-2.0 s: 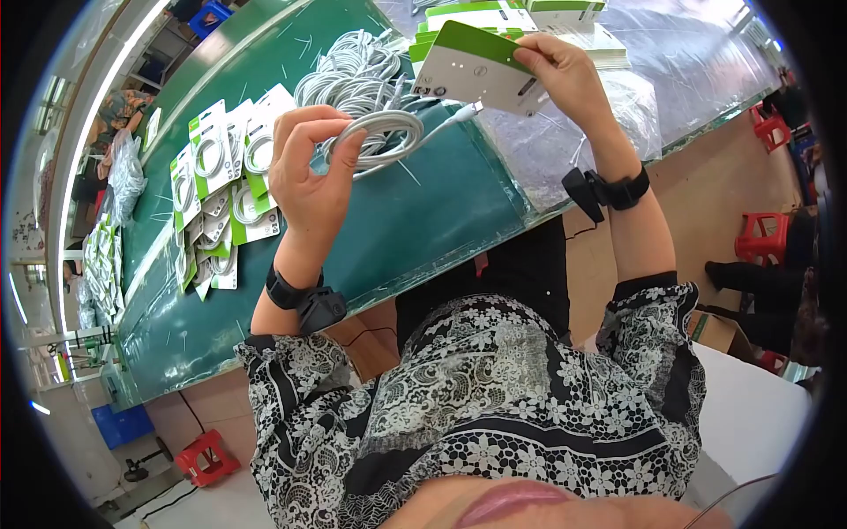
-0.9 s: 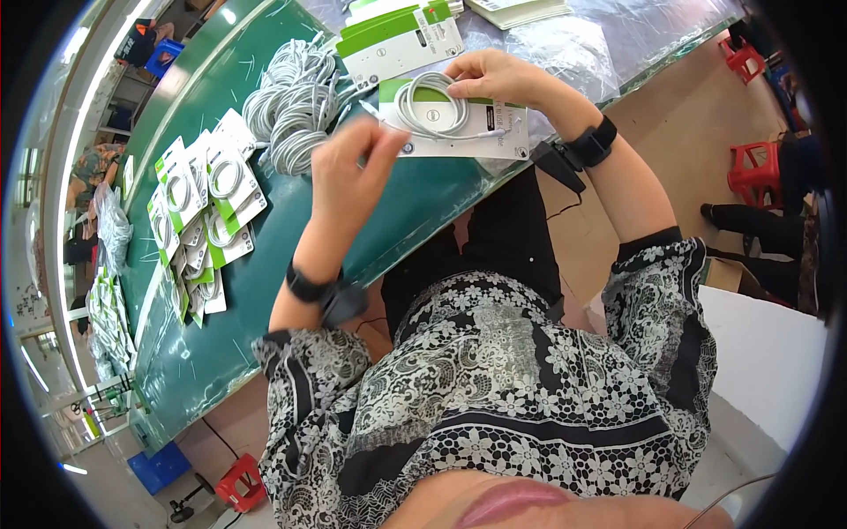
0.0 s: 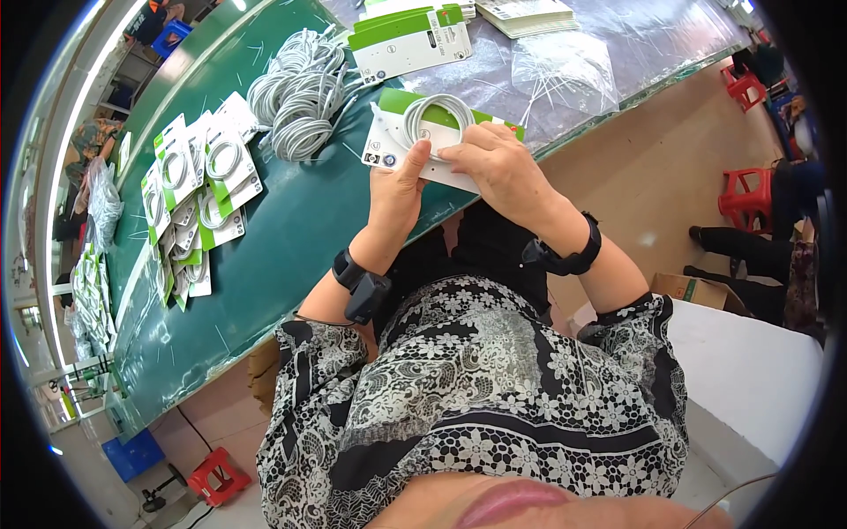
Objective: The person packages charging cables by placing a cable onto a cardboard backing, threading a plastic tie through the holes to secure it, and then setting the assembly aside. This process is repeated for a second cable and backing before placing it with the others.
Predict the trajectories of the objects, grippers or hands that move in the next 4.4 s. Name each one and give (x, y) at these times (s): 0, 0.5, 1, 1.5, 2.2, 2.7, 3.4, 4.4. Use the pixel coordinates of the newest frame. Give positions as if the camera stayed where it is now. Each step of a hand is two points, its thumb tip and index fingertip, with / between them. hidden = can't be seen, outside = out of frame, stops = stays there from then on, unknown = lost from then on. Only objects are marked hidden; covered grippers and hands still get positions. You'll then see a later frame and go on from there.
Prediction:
green and white cardboard backing: (441, 140) (436, 143) (434, 141) (438, 143) (430, 146) (424, 139) (430, 141) (444, 140)
left hand: (422, 141)/(415, 123) (426, 144)/(412, 120) (427, 141)/(414, 118) (433, 149)/(419, 127) (429, 151)/(412, 127) (419, 144)/(398, 119) (423, 148)/(412, 129) (428, 154)/(427, 136)
right hand: (459, 168)/(448, 154) (479, 146)/(468, 133) (468, 148)/(465, 142) (482, 119)/(481, 113) (461, 139)/(451, 145) (465, 155)/(464, 133) (474, 158)/(454, 145) (458, 162)/(454, 153)

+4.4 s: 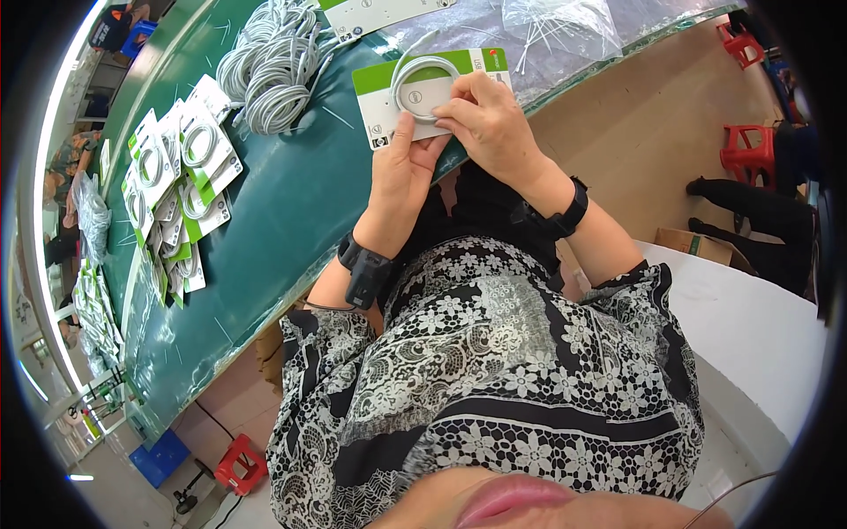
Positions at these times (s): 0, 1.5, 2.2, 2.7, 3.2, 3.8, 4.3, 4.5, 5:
green and white cardboard backing: (431, 97) (434, 110) (343, 20) (346, 26) (346, 27) (347, 22) (428, 51) (425, 58) (430, 65)
coiled white charging cable: (427, 89) (411, 99) (304, 43) (311, 43) (311, 44) (323, 24) (388, 50) (389, 54) (392, 63)
white plastic tie: hidden hidden (391, 87) (386, 85) (384, 85) (381, 85) (391, 110) (388, 124) (401, 113)
left hand: (413, 114)/(412, 94) (412, 127)/(395, 99) (296, 75)/(319, 49) (300, 77)/(323, 51) (299, 77)/(323, 52) (312, 68)/(334, 41) (383, 80)/(391, 67) (388, 82)/(391, 69) (392, 92)/(395, 79)
right hand: (450, 121)/(444, 112) (528, 49)/(529, 46) (441, 100)/(442, 97) (440, 93)/(438, 87) unknown

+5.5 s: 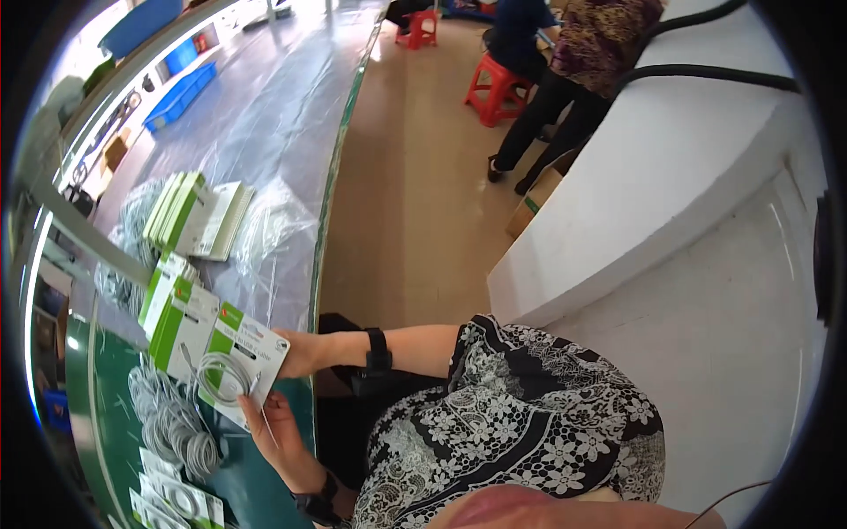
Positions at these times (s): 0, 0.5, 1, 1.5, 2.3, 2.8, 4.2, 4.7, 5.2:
green and white cardboard backing: (244, 365) (218, 362) (237, 351) (239, 342) (236, 350) (233, 370) (138, 322) (140, 396) (205, 314)
coiled white charging cable: (222, 378) (198, 374) (213, 367) (221, 358) (225, 364) (226, 388) (144, 326) (152, 400) (206, 349)
white plastic tie: (269, 426) (262, 405) (250, 389) (260, 388) (267, 383) (266, 398) hidden hidden (291, 398)
left hand: (240, 409)/(241, 392) (219, 389)/(220, 372) (233, 391)/(235, 368) (238, 381)/(243, 357) (246, 387)/(244, 367) (250, 403)/(235, 390) (159, 359)/(141, 348) (172, 420)/(151, 411) (244, 381)/(217, 358)
right hand: (263, 390)/(239, 375) (286, 343)/(270, 331) (260, 384)/(251, 382) (269, 378)/(263, 374) (272, 378)/(273, 369) (270, 394)/(273, 385) (165, 346)/(159, 340) (179, 425)/(163, 423) (292, 372)/(287, 360)

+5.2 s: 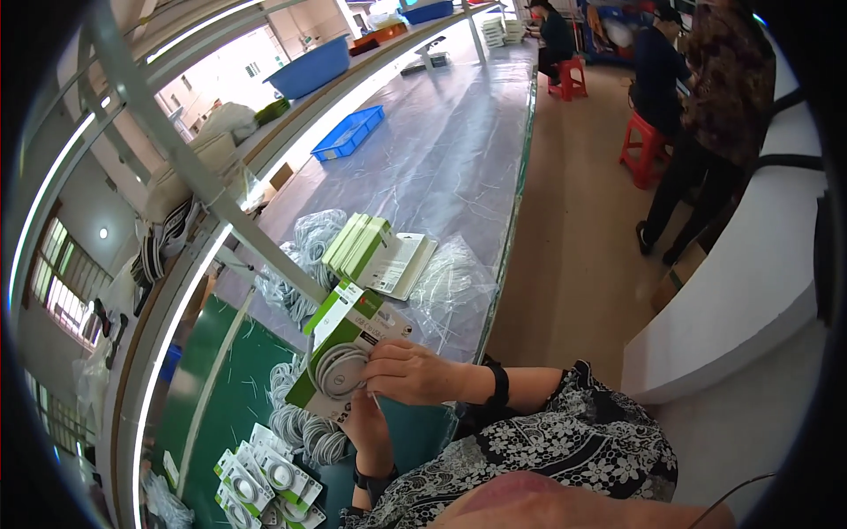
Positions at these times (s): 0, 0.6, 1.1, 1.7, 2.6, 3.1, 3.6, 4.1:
green and white cardboard backing: (347, 354) (451, 341) (425, 306) (419, 376) (399, 361) (378, 330) stops
coiled white charging cable: (343, 370) (439, 354) (435, 307) (425, 329) (412, 360) (382, 331) stops
white plastic tie: (376, 401) (481, 388) hidden hidden (432, 380) (394, 347) (394, 345) (390, 337)
left hand: (358, 391)/(347, 376) (436, 391)/(444, 370) (426, 329)/(413, 311) (396, 389)/(392, 374) (402, 369)/(391, 353) (386, 351)/(373, 340) (380, 348)/(369, 338) (380, 344)/(369, 335)
right hand: (381, 390)/(379, 384) (494, 376)/(493, 368) (446, 332)/(441, 322) (408, 389)/(401, 374) (411, 373)/(409, 360) (398, 340)/(399, 336) (396, 337)/(398, 333) (395, 335)/(393, 327)

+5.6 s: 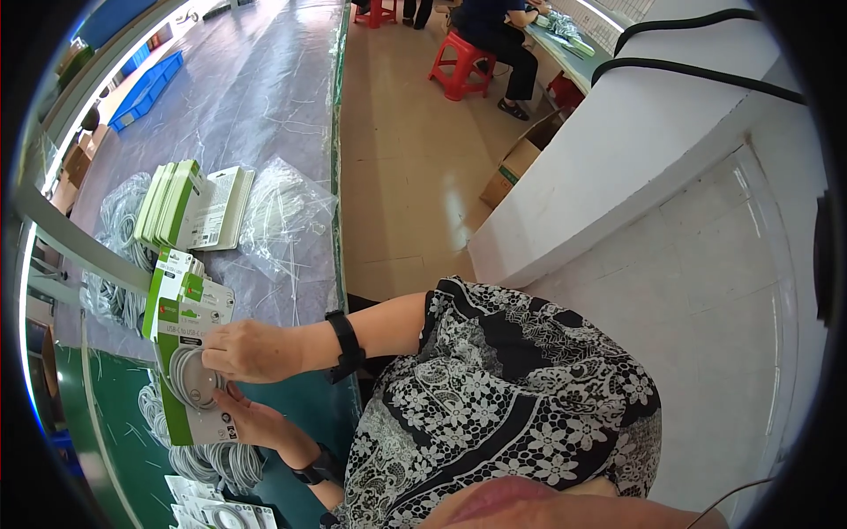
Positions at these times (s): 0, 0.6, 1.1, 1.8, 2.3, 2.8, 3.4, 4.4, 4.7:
green and white cardboard backing: (201, 374) (201, 357) (198, 359) (203, 353) (185, 436) (192, 425) (199, 417) (190, 419) (210, 403)
coiled white charging cable: (196, 377) (198, 364) (194, 362) (205, 348) (185, 431) (192, 418) (198, 421) (191, 424) (215, 410)
white plastic tie: hidden hidden hidden (221, 359) (200, 440) (201, 431) (233, 413) hidden hidden
left hand: (214, 392)/(201, 388) (212, 383)/(203, 374) (213, 377)/(211, 370) (220, 369)/(204, 361) (200, 444)/(190, 439) (207, 433)/(200, 430) (211, 439)/(202, 425) (209, 440)/(198, 425) (219, 450)/(213, 425)
right hand: (221, 371)/(225, 363) (219, 360)/(221, 352) (220, 370)/(218, 363) (233, 356)/(221, 360) (205, 432)/(198, 438) (207, 425)/(201, 430) (223, 394)/(211, 386) (223, 412)/(208, 401) (215, 380)/(212, 383)

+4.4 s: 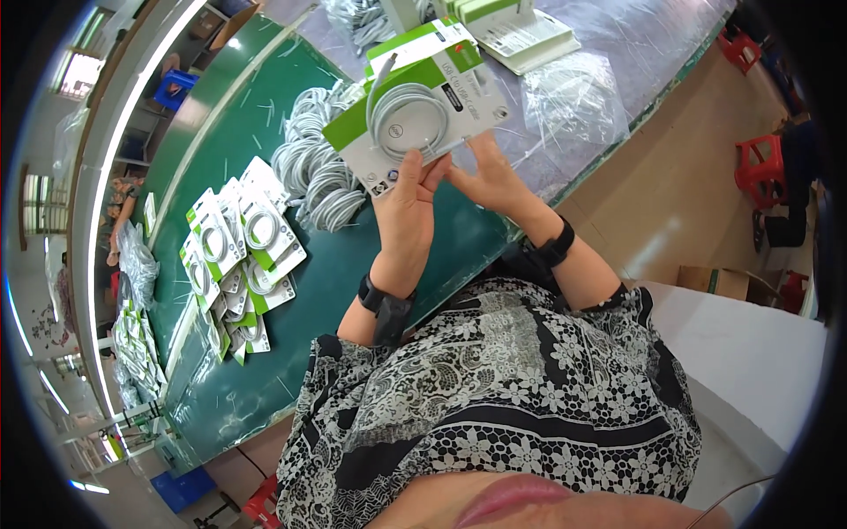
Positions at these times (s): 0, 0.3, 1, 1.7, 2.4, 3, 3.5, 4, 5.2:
green and white cardboard backing: (417, 116) (445, 133) (433, 149) (451, 173) (447, 185) (437, 163) (429, 168) (437, 160) (436, 162)
coiled white charging cable: (409, 122) (440, 143) (447, 152) (457, 174) (451, 190) (448, 170) (444, 164) (452, 154) (448, 157)
left hand: (414, 155)/(408, 132) (402, 175)/(421, 150) (417, 164)/(429, 156) (432, 202)/(416, 184) (431, 216)/(420, 213) (430, 191)/(438, 170) (427, 190)/(432, 167) (437, 180)/(439, 161) (441, 176)/(440, 161)
right hand: (449, 154)/(444, 129) (494, 125)/(471, 123) (469, 166)/(469, 145) (465, 196)/(462, 188) (459, 210)/(457, 206) (466, 184)/(464, 182) (462, 181)/(462, 179) (474, 176)/(463, 173) (465, 178)/(460, 164)

